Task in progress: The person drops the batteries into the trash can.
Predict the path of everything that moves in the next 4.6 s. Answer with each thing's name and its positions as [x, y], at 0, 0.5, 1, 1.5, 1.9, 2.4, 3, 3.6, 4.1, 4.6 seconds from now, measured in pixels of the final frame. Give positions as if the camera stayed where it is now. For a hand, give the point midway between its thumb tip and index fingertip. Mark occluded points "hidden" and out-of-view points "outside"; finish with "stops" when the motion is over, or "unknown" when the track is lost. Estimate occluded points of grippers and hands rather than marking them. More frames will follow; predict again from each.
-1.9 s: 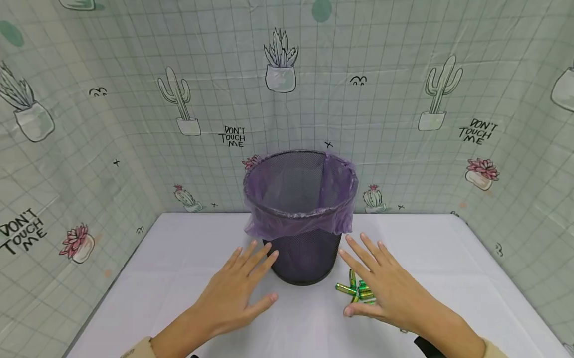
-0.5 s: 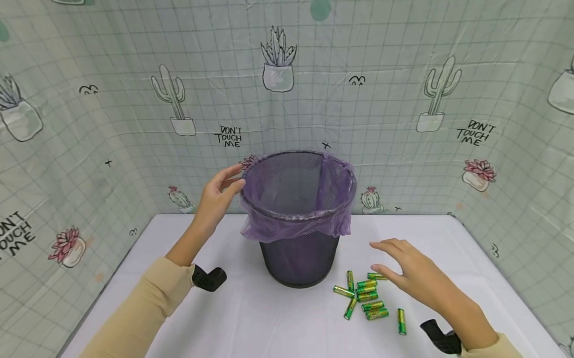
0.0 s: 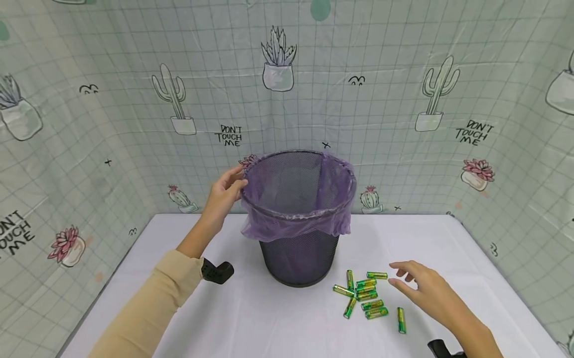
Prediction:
green and yellow battery: [401, 319] [401, 319] [395, 318] [393, 323] [392, 324] [398, 321] [384, 271] [365, 216] [338, 197] hidden
right hand: [389, 272] [408, 305] [404, 311] [395, 311] [397, 314] [396, 307] [390, 266] [375, 208] [346, 190] [334, 205]

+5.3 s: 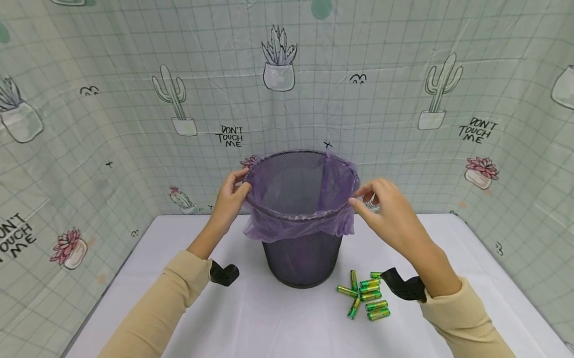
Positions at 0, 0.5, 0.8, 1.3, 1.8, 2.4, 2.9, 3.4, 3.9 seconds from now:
green and yellow battery: [378, 274] [378, 274] [378, 274] [378, 274] [378, 274] [381, 275] [381, 276] [382, 275] [382, 260]
right hand: [356, 201] [378, 223] [385, 234] [391, 252] [391, 264] [390, 273] [392, 279] [391, 275] [390, 258]

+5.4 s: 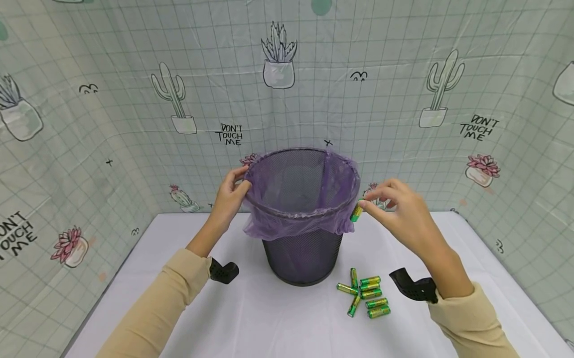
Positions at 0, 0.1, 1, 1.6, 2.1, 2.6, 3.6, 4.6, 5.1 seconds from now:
green and yellow battery: [357, 212] [354, 211] [341, 196] [337, 198] hidden hidden hidden hidden hidden
right hand: [363, 204] [360, 201] [343, 185] [340, 191] [340, 194] [350, 195] [372, 247] [385, 290] [386, 296]

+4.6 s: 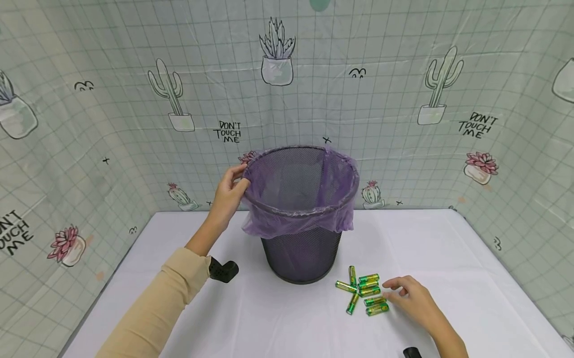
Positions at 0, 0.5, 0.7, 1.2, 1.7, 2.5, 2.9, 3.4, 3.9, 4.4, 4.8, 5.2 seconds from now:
green and yellow battery: [375, 300] [375, 300] [375, 301] [375, 300] [375, 300] [369, 279] [372, 262] [364, 235] [348, 206] [331, 197] hidden hidden
right hand: [384, 287] [385, 293] [384, 294] [384, 296] [384, 295] [379, 275] [377, 257] [372, 228] [354, 196] [335, 190] [334, 192] [340, 194]

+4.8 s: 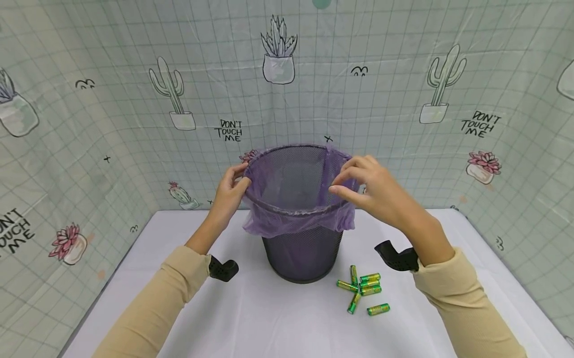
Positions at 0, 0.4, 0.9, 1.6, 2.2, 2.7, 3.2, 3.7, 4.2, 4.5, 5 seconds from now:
green and yellow battery: [378, 309] [378, 309] [378, 309] [378, 309] [378, 309] [378, 308] [379, 309] [381, 314] [379, 310] [380, 304] [378, 285]
right hand: [335, 191] [341, 193] [367, 216] [377, 270] [376, 294] [372, 308] [372, 311] [374, 313] [375, 310] [377, 304] [376, 280]

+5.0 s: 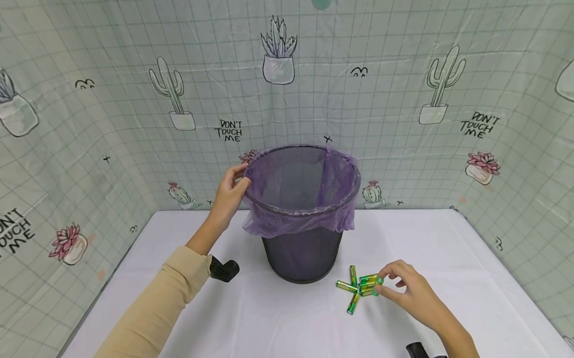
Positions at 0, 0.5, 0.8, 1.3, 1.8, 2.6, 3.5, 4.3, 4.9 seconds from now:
green and yellow battery: [378, 285] [364, 248] [358, 224] [348, 198] [330, 190] hidden hidden hidden hidden
right hand: [376, 280] [365, 244] [359, 222] [350, 194] [332, 188] [332, 197] [358, 197] [375, 239] [381, 264]

